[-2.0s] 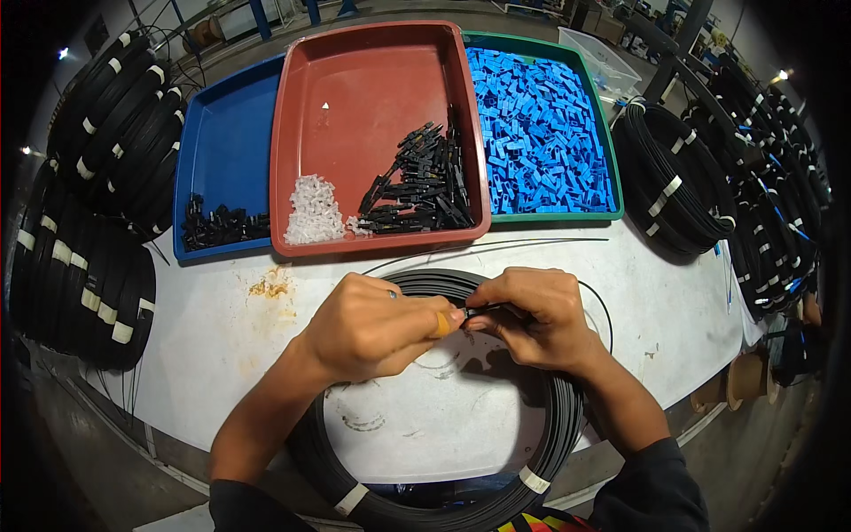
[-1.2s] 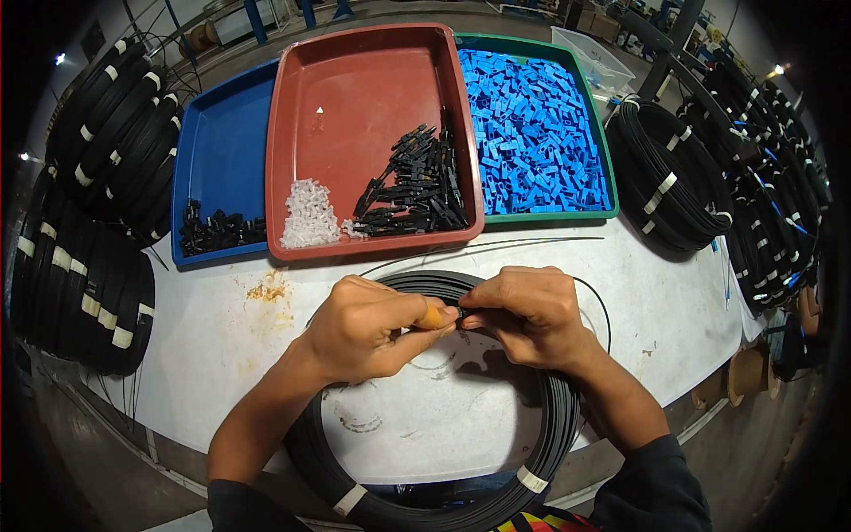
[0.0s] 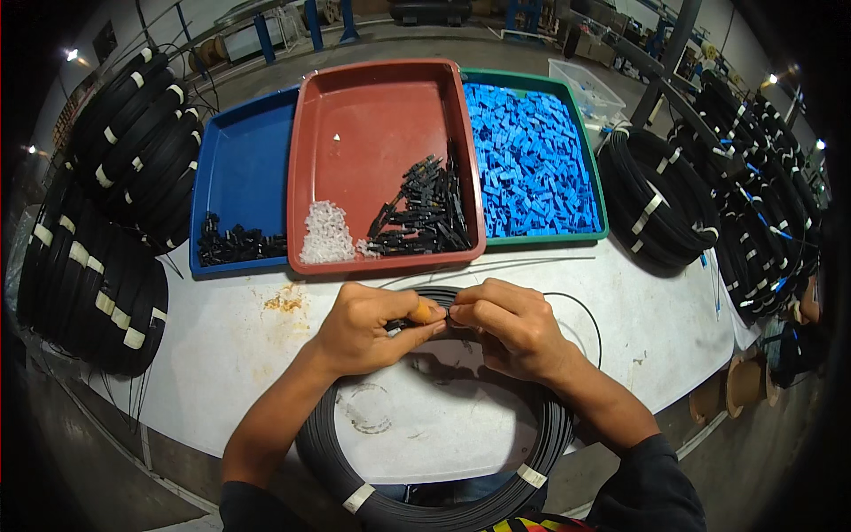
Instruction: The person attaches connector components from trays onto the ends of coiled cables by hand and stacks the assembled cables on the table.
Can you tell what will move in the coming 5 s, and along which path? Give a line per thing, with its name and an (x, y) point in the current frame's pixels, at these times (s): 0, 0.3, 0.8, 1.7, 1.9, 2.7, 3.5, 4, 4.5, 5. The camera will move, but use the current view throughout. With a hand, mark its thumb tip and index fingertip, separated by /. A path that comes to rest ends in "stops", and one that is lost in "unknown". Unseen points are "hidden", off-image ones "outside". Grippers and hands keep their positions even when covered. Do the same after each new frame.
left hand: (439, 326)/(433, 316) (430, 330)/(424, 329) (442, 335)/(432, 325) (436, 330)/(430, 336) (439, 329)/(430, 326) (442, 333)/(438, 325) (443, 329)/(439, 320) (437, 326)/(430, 330) (441, 334)/(437, 328) (445, 330)/(441, 321)
right hand: (478, 323)/(465, 319) (458, 323)/(456, 312) (474, 316)/(470, 321) (478, 332)/(470, 319) (471, 329)/(470, 323) (473, 331)/(471, 324) (473, 325)/(471, 319) (476, 331)/(473, 317) (474, 328)/(474, 322) (466, 338)/(475, 324)

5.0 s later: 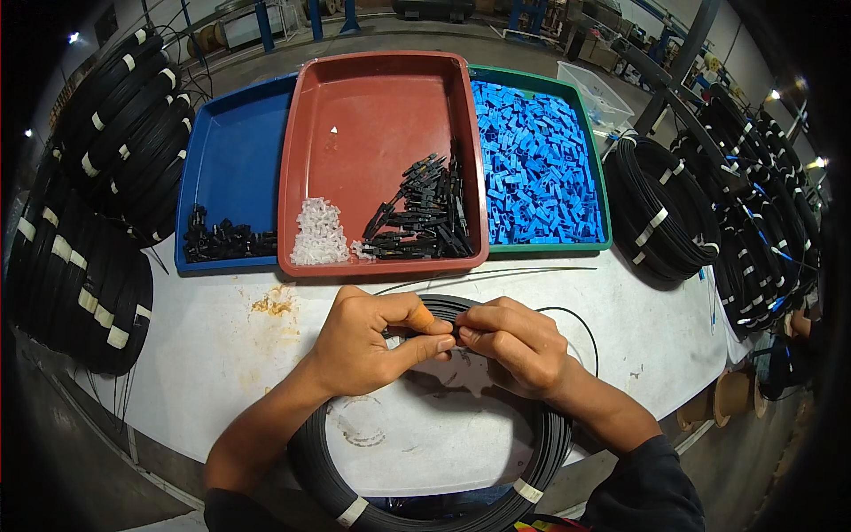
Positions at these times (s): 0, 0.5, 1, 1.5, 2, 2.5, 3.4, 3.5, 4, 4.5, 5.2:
left hand: (445, 343)/(441, 332) (437, 340)/(436, 342) (444, 341)/(440, 334) (446, 342)/(438, 334) (437, 335)/(429, 339) (440, 343)/(431, 349) (437, 342)/(436, 342) (434, 338)/(435, 336) (444, 344)/(440, 340) (445, 342)/(438, 335) (444, 342)/(438, 332)
right hand: (467, 351)/(478, 338) (473, 340)/(472, 329) (472, 343)/(480, 334) (471, 338)/(477, 330) (471, 339)/(472, 325) (476, 342)/(477, 332) (473, 342)/(472, 330) (470, 337)/(473, 326) (475, 337)/(478, 333) (468, 343)/(478, 334) (474, 335)/(479, 331)

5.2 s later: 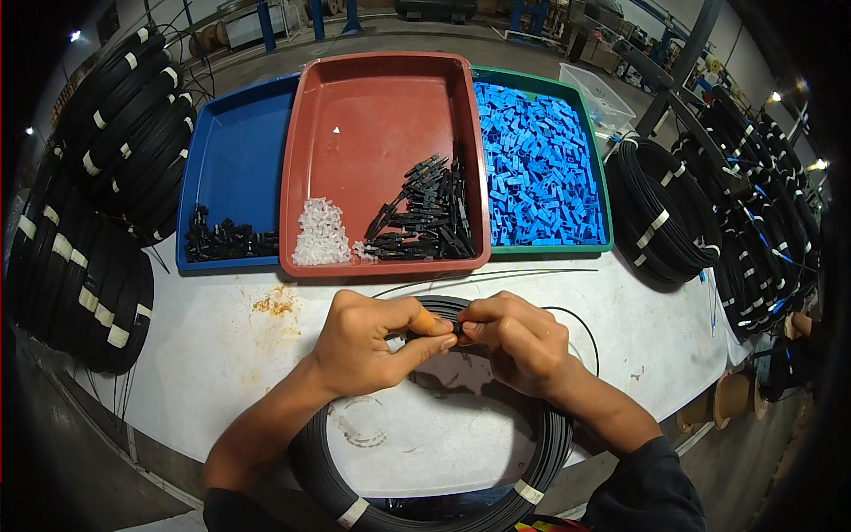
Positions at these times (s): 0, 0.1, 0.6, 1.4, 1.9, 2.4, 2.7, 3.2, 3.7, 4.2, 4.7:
blue-tipped cable connector: (448, 330) (447, 333) (453, 325) (453, 325) (457, 328) (449, 327) (455, 325) (428, 326) (433, 328) (440, 289) (433, 285)
left hand: (446, 343)/(439, 332) (448, 344)/(444, 335) (440, 338)/(439, 336) (443, 338)/(437, 337) (444, 342)/(438, 344) (447, 340)/(443, 331) (442, 338)/(439, 343) (443, 333)/(438, 267) (448, 339)/(443, 268) (418, 313)/(390, 231) (262, 474)/(234, 448)
right hand: (475, 336)/(481, 332) (472, 342)/(481, 337) (476, 337)/(476, 325) (475, 338)/(476, 325) (483, 340)/(479, 328) (476, 338)/(476, 330) (483, 336)/(478, 328) (469, 319)/(487, 294) (472, 323)/(513, 273) (468, 308)/(480, 280) (447, 350)/(454, 276)

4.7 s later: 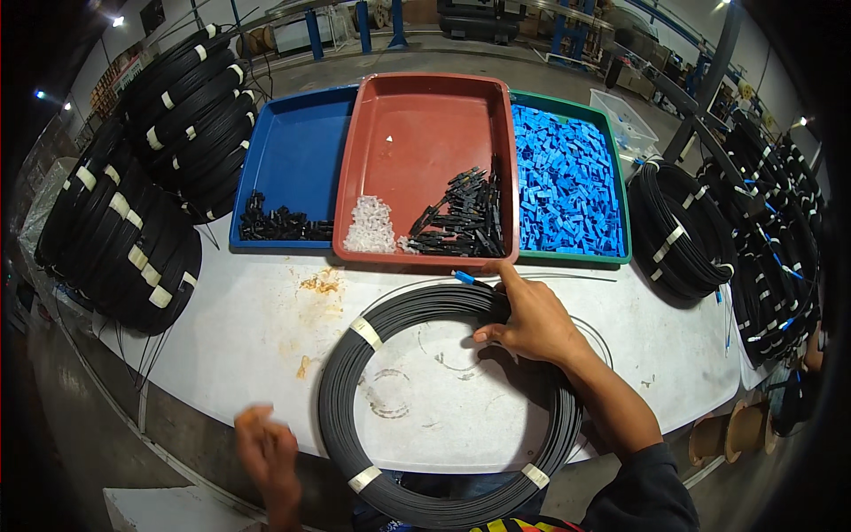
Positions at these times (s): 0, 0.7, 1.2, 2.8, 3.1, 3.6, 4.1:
coil of black cable: (449, 404) (424, 416) (383, 413) (471, 427) (468, 427) (460, 421) (443, 411)
blue-tipped cable connector: (469, 279) (487, 256) (581, 208) hidden hidden hidden (637, 357)
left hand: (286, 432)/(263, 407) (353, 511)/(334, 462) (262, 457)/(262, 439) (424, 502)/outside outside (461, 531)/(443, 500) (417, 519)/(399, 502)
right hand: (476, 339)/(488, 273) (500, 346)/(493, 259) (477, 303)/(583, 155) (585, 321)/(580, 296) (553, 255)/(555, 244) (482, 235)/(484, 238) (457, 278)/(457, 278)

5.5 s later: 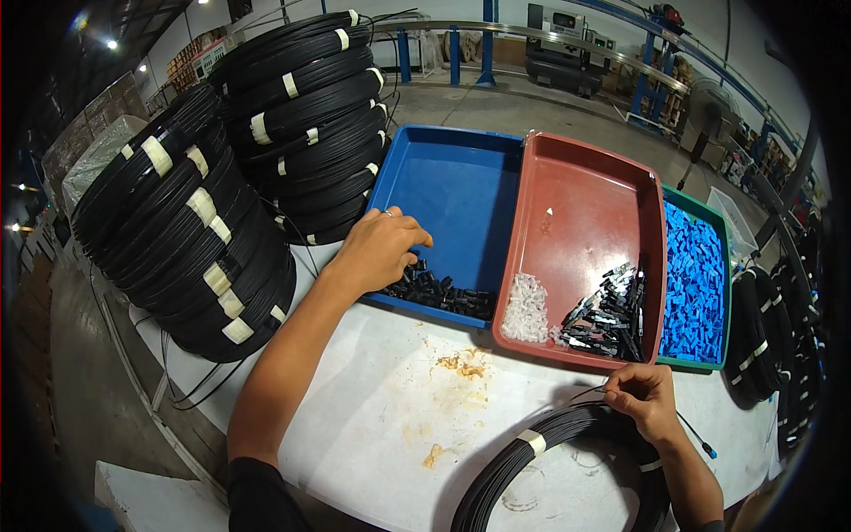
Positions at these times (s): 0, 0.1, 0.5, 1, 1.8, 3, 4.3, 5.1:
coil of black cable: (561, 489) (562, 489) (560, 489) (569, 498) (592, 499) (560, 491) (566, 498) (591, 500)
small black connector cap: hidden hidden (422, 268) (513, 265) (612, 369) (386, 249) hidden hidden
small black connector cap: hidden hidden hidden hidden hidden hidden (530, 291) (619, 391)
left hand: (414, 256)/(428, 244) (412, 264)/(424, 251) (415, 267)/(417, 258) (516, 268)/(514, 256) (607, 375)/(611, 360) (396, 253)/(406, 243) (523, 291)/(526, 283) (609, 402)/(617, 389)
right hand: (606, 396)/(608, 394) (604, 394)/(606, 392) (606, 393)/(609, 392) (628, 397)/(632, 391) (633, 387)/(633, 384) (627, 393)/(633, 394) (623, 390)/(627, 389) (641, 401)/(642, 398)

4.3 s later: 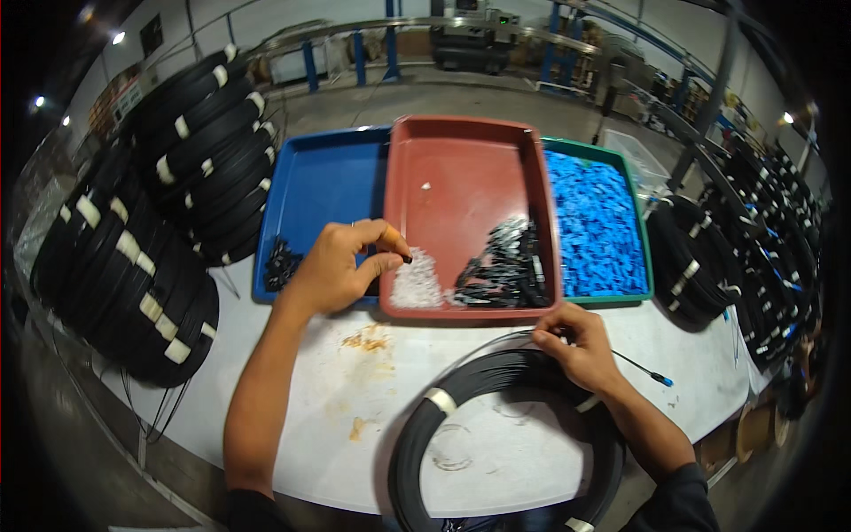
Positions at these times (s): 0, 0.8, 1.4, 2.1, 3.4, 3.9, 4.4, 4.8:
coil of black cable: (507, 452) (526, 450) (518, 450) (522, 450) (522, 440) (522, 431) (516, 441) (517, 447)
small black connector cap: (406, 259) (525, 338) (527, 348) (538, 351) hidden hidden hidden hidden
black connector body: hidden hidden hidden hidden hidden (481, 263) (477, 245) (500, 304)
left hand: (398, 261)/(400, 253) (518, 350)/(520, 336) (518, 355)/(522, 345) (530, 360)/(528, 346) (460, 261)/(453, 250) (473, 268)/(477, 244) (475, 259)/(481, 237) (523, 314)/(514, 301)
right hand: (534, 336)/(539, 335) (553, 343)/(554, 340) (552, 345)/(555, 342) (546, 353)/(552, 337) (543, 369)/(543, 357) (546, 366)/(545, 355) (544, 365)/(543, 355) (543, 355)/(545, 345)

